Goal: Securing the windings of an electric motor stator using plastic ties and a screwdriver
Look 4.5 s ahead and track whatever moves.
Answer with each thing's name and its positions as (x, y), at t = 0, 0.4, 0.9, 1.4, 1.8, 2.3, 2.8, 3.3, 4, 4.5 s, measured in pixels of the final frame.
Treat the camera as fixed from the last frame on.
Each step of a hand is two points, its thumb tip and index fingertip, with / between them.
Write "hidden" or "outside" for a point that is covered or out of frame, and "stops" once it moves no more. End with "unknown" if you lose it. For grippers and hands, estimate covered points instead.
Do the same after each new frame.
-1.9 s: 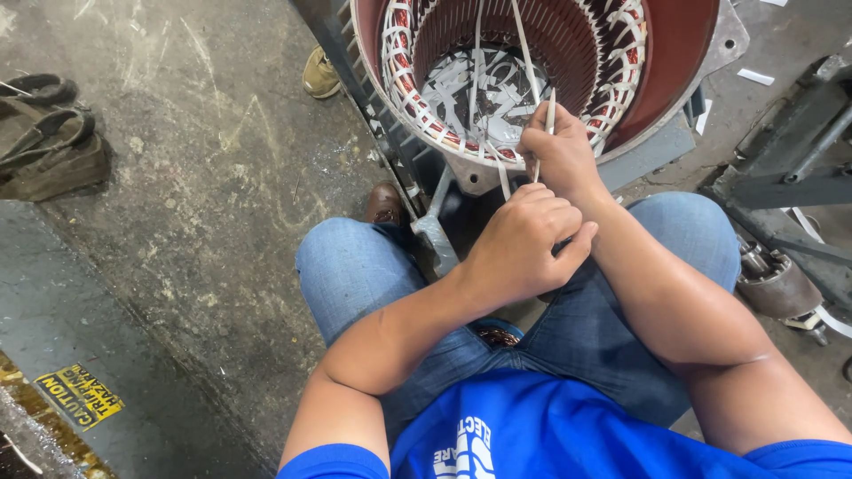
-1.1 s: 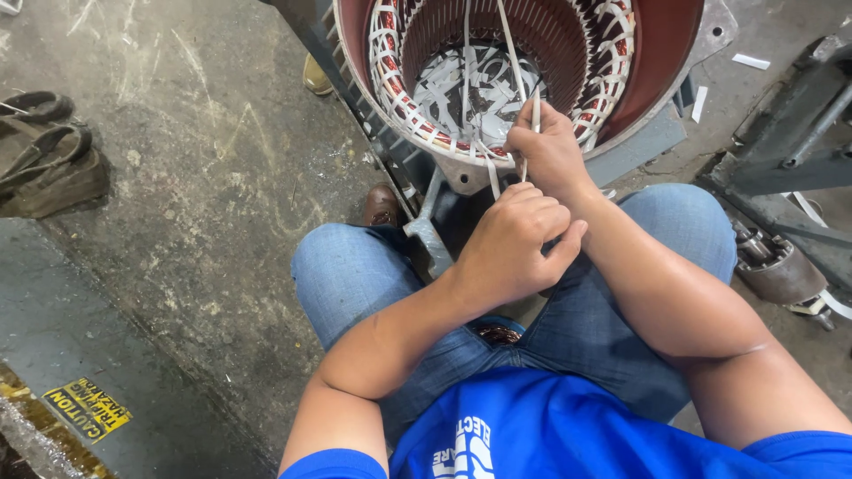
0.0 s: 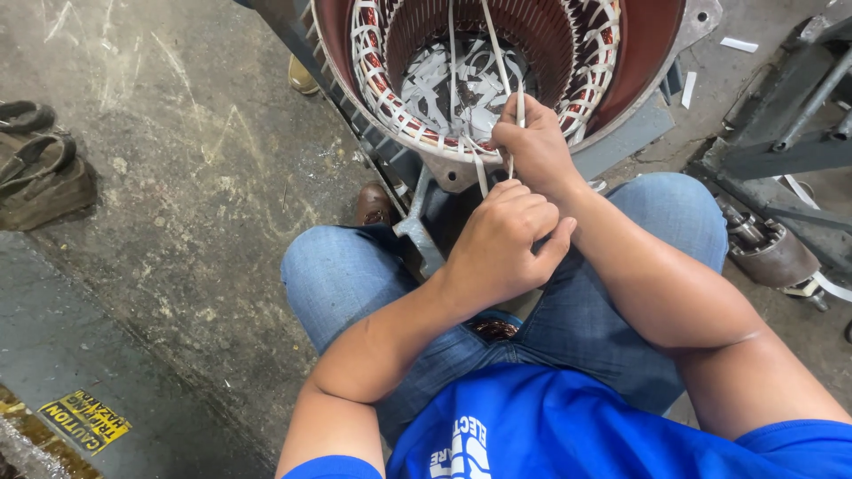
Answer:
white lacing tape: (502, 69) (501, 71) (501, 68) (500, 67) (500, 67) (504, 68) (504, 68) (504, 69) (505, 69) (515, 46)
flat white pointed stick tool: (519, 117) (519, 119) (519, 118) (519, 119) (519, 118) (522, 119) (523, 119) (523, 120) (524, 120) (547, 107)
left hand: (569, 221)/(538, 242) (571, 220)/(539, 243) (570, 222)/(542, 244) (570, 222)/(540, 246) (572, 223)/(541, 246) (576, 224)/(546, 245) (576, 225)/(546, 246) (577, 226)/(548, 245) (577, 226)/(548, 245) (594, 210)/(552, 234)
right hand: (493, 135)/(508, 133) (494, 136)/(507, 133) (494, 136)/(507, 133) (493, 137)/(507, 134) (494, 137)/(507, 133) (497, 138)/(510, 134) (496, 136)/(510, 133) (496, 138)/(509, 135) (497, 137)/(510, 135) (517, 120)/(541, 115)

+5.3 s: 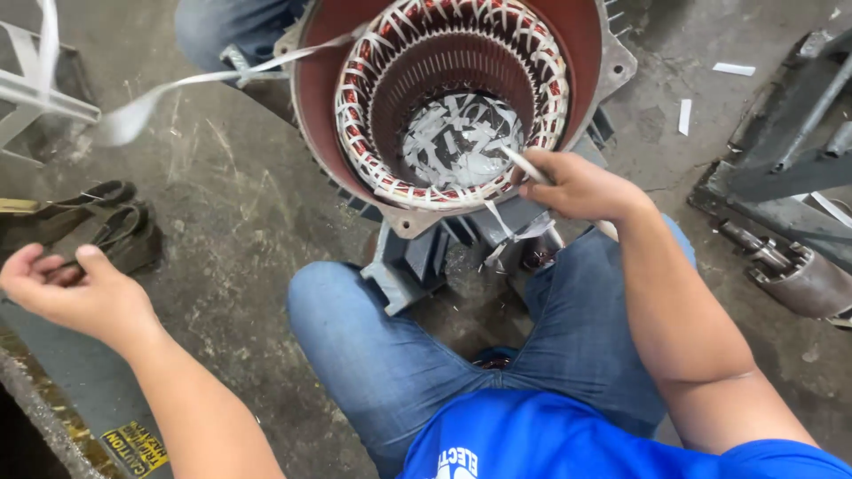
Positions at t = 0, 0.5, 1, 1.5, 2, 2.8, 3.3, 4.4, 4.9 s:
white lacing tape: (173, 87) (498, 217) (498, 217) (498, 217) (498, 217) (460, 54) (523, 148) (529, 160) (538, 116)
flat white pointed stick tool: (549, 181) (729, 411) (737, 326) (747, 216) (761, 69) (645, 51) (520, 100) (703, 265) (616, 180)
left hand: (96, 249)/(55, 246) (441, 230)/(433, 206) (492, 210)/(471, 213) (497, 202)/(477, 203) (485, 200)/(473, 216) (478, 20)/(499, 19) (569, 195)/(576, 214) (431, 60)/(441, 67) (433, 60)/(440, 55)
right hand: (522, 192)/(521, 194) (773, 347)/(752, 349) unknown

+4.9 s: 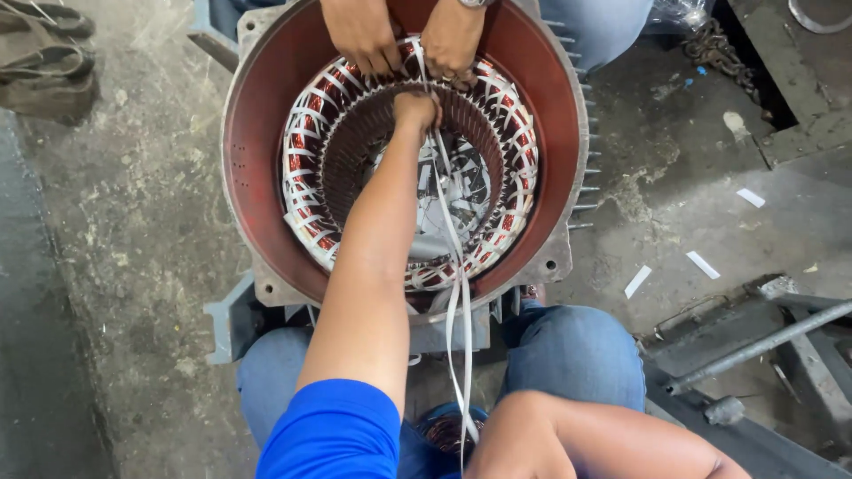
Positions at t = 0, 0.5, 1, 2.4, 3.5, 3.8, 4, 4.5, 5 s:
white lacing tape: (455, 253) (404, 148) (353, 226) (391, 213) (379, 234) (380, 230) (372, 246) stops
flat white pointed stick tool: (443, 398) (440, 286) (410, 257) (440, 267) (421, 285) (430, 278) (432, 290) (416, 275) (411, 282)
left hand: (431, 105)/(439, 106) (402, 173)/(406, 178) (321, 303)/(330, 307) (411, 334)/(404, 338) (403, 361)/(396, 371) (392, 367)/(377, 375) (345, 376)/(344, 388) (431, 439)/(389, 458) (442, 439)/(410, 461)
right hand: outside/(510, 474) (430, 324)/(433, 302) (405, 274)/(402, 241) (413, 271)/(410, 242) (410, 291)/(410, 278) (417, 286)/(420, 276) (402, 283)/(417, 273) (390, 278)/(404, 267) (374, 281)/(395, 282)

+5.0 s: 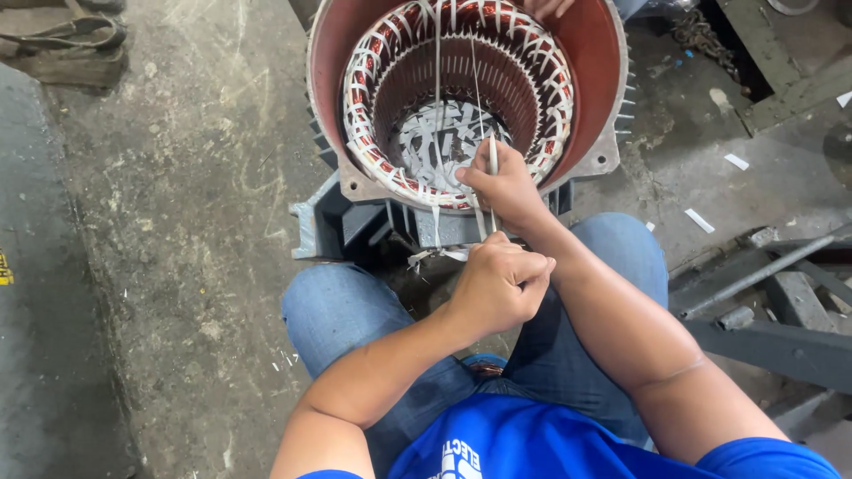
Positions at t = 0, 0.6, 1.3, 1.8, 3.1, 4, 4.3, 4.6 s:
left hand: (551, 266)/(521, 289) (536, 271)/(513, 292) (531, 272)/(510, 294) stops
right hand: (459, 172)/(479, 172) (465, 179)/(481, 174) (470, 182)/(483, 175) (474, 183)/(482, 175) (459, 177)/(473, 171) stops

